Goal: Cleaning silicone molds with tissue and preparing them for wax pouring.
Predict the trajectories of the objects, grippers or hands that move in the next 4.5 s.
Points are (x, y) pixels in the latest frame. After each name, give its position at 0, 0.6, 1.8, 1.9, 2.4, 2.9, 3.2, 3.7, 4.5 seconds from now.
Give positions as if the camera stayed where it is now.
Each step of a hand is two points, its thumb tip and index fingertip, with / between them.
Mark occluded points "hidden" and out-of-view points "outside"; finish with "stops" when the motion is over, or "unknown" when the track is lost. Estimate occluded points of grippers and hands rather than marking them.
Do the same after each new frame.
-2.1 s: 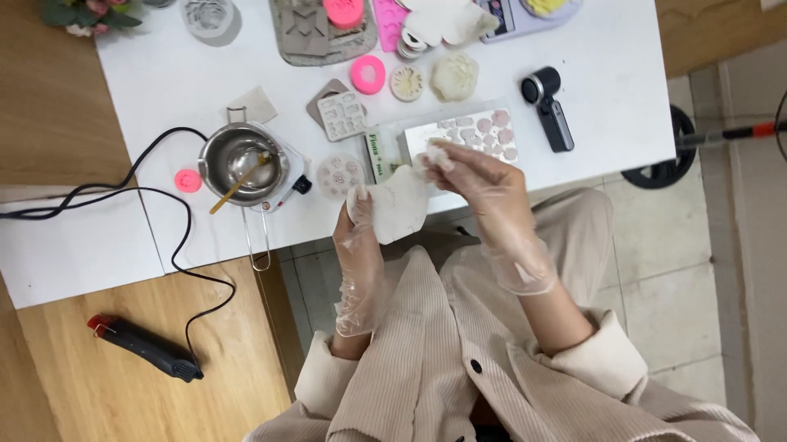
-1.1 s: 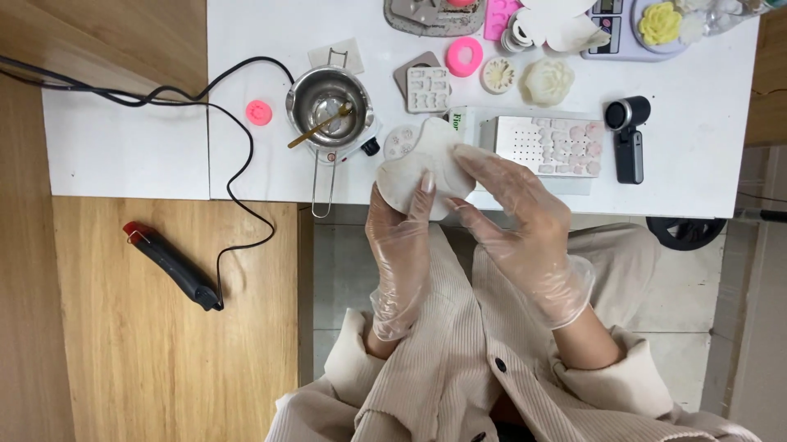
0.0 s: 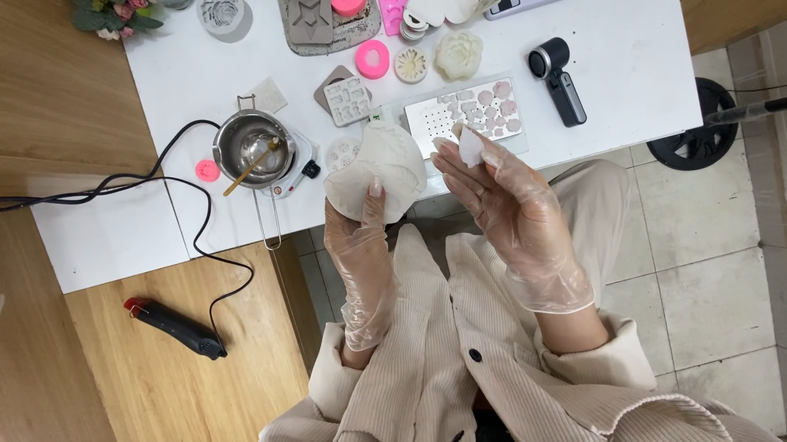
round white silicone mold: (379, 174) (303, 194) (328, 154) (333, 151) (344, 143) (341, 145) (306, 151) (203, 231) (344, 176)
pale wax leaf: (470, 146) (370, 144) hidden hidden hidden hidden hidden hidden hidden
pale wax leaf: hidden hidden hidden hidden (380, 138) (395, 138) (372, 133) (251, 152) hidden
left hand: (375, 188)/(357, 167) (295, 210)/(290, 194) (335, 171)/(329, 154) (341, 169)/(331, 151) (348, 163)/(339, 147) (331, 166)/(319, 147) (292, 174)/(289, 158) (170, 279)/(189, 252) (315, 162)/(346, 164)
right hand: (498, 154)/(467, 133) (384, 139)/(371, 127) (363, 182)/(357, 148) (369, 177)/(364, 146) (392, 148)/(389, 123) (428, 128)/(398, 120) (387, 129)/(372, 114) (256, 152)/(250, 143) (361, 196)/(355, 151)

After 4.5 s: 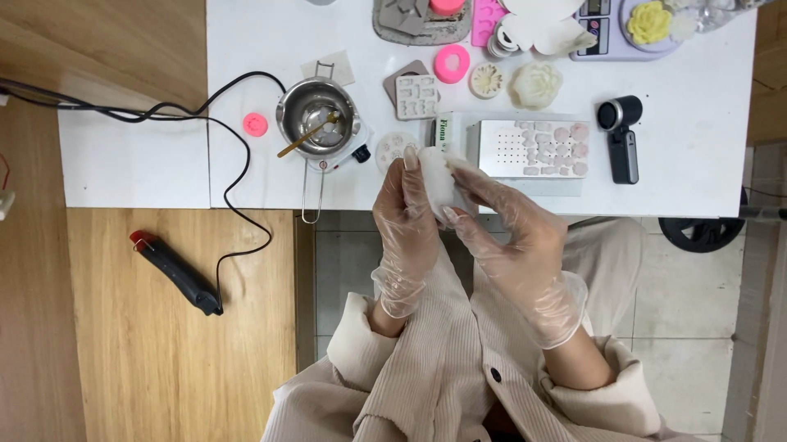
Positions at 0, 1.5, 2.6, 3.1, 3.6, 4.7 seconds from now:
round white silicone mold: (437, 184) (516, 216) (465, 200) (357, 231) (382, 200) (392, 52)
serrated pale wax leaf: hidden hidden (496, 195) (328, 131) (316, 126) hidden
left hand: (409, 160)/(433, 170) (465, 190)/(485, 197) (426, 198)/(440, 206) (348, 248)/(364, 248) (365, 225)/(379, 223) (379, 54)/(365, 55)
right hand: (452, 212)/(465, 167) (537, 218)/(539, 202) (513, 189)/(516, 163) (337, 121)/(332, 110) (419, 142)/(412, 126) (594, 263)/(602, 235)

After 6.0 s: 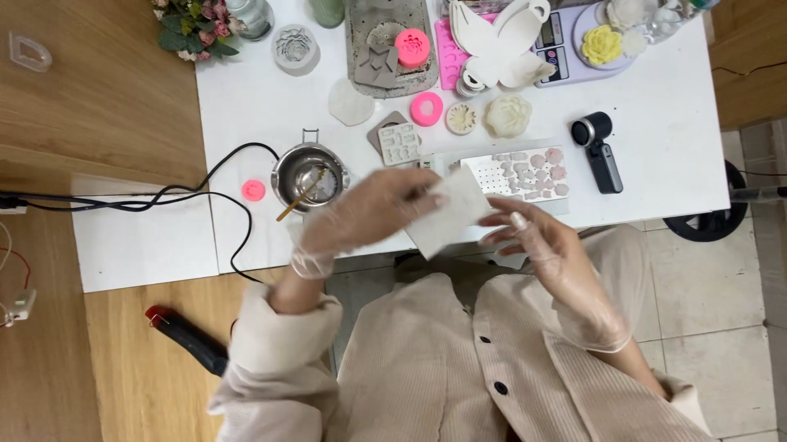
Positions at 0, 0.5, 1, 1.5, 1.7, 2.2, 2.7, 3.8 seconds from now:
rectangular white silicone mold: (446, 211) (594, 284) (668, 314) (720, 320) (709, 314) (691, 312) (694, 310) (659, 326)
left hand: (437, 195)/(435, 183) (517, 271)/(542, 238) (603, 282)/(593, 254) (622, 282)/(615, 264) (615, 277)/(610, 260) (610, 280)/(609, 264) (624, 286)/(619, 270) (585, 256)/(591, 250)
right hand: (516, 220)/(497, 204) (619, 249)/(600, 244) (671, 271)/(710, 247) (654, 288)/(752, 269) (632, 281)/(727, 255) (635, 268)/(686, 246) (643, 270)/(691, 249) (607, 279)/(647, 249)

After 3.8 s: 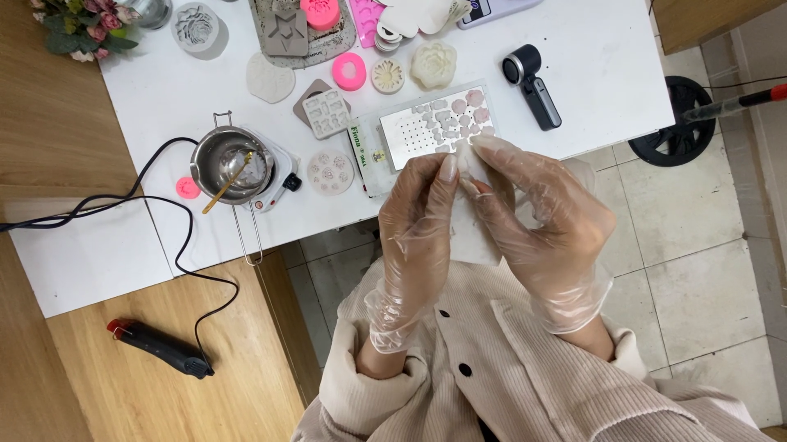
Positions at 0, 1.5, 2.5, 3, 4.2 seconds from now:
rectangular white silicone mold: (470, 206) (447, 201) (357, 214) (304, 249) (475, 160)
pale wax maple leaf: hidden (485, 132) (389, 141) hidden hidden
left hand: (449, 169)/(461, 164) (415, 152)/(432, 174) (309, 195)/(339, 195) (288, 262)/(290, 243) (454, 184)/(460, 168)
right hand: (469, 186)/(490, 145) (518, 122)/(492, 118) (403, 146)/(392, 124) (273, 152)/(267, 135) (516, 178)/(562, 134)

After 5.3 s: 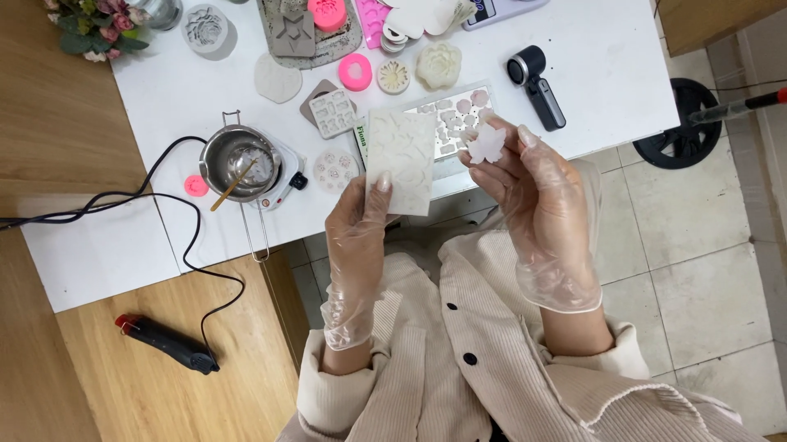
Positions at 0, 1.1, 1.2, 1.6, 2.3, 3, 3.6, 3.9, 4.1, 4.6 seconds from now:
rectangular white silicone mold: (400, 162) (324, 177) (360, 168) (435, 150) (506, 164) (484, 148) (361, 172) (328, 166) (286, 203) (261, 235)
small pale wax maple leaf: hidden hidden hidden hidden hidden hidden (385, 168) (360, 148) (304, 144) hidden
left hand: (382, 183)/(393, 178) (332, 214)/(323, 188) (363, 210)/(355, 178) (401, 185)/(415, 169) (485, 163)/(501, 177) (489, 173)/(498, 183) (364, 186)/(386, 183) (316, 194)/(337, 194) (263, 225)/(275, 208) (233, 267)/(242, 247)
right hand: (525, 134)/(493, 127) (349, 167)/(345, 128) (380, 169)/(381, 127) (458, 161)/(474, 113) (552, 165)/(618, 119) (520, 181)/(531, 145) (399, 177)/(395, 154) (371, 139)/(361, 135) (312, 130)/(304, 128) (265, 155)/(260, 148)

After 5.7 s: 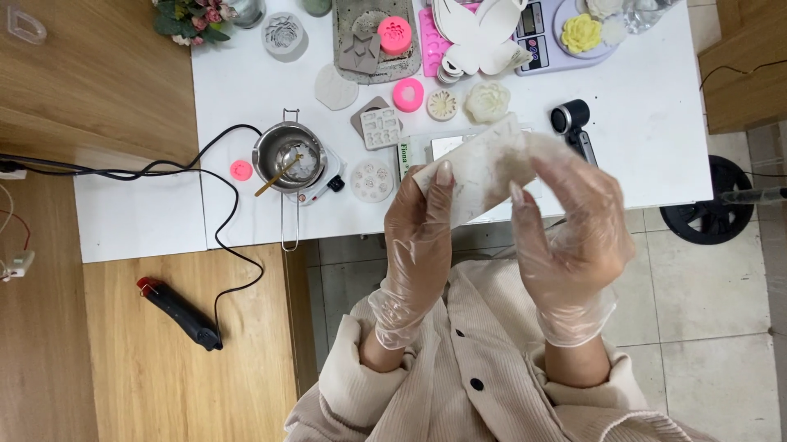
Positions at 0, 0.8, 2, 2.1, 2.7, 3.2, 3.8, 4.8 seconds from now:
rectangular white silicone mold: (477, 169) (470, 186) (360, 202) (392, 187) (532, 183) (522, 167) (506, 171) (462, 167)
left hand: (443, 172)/(461, 171) (455, 179)/(463, 184) (345, 219)/(356, 216) (382, 205)/(384, 198) (497, 207)/(504, 183) (504, 209)/(500, 182) (504, 220)/(503, 199) (457, 217)/(453, 196)
right hand: (513, 184)/(548, 144) (515, 157)/(510, 137) (407, 211)/(400, 189) (442, 211)/(441, 187) (571, 197)/(592, 165) (527, 235)/(566, 203) (528, 225)/(546, 195) (489, 209)/(498, 184)

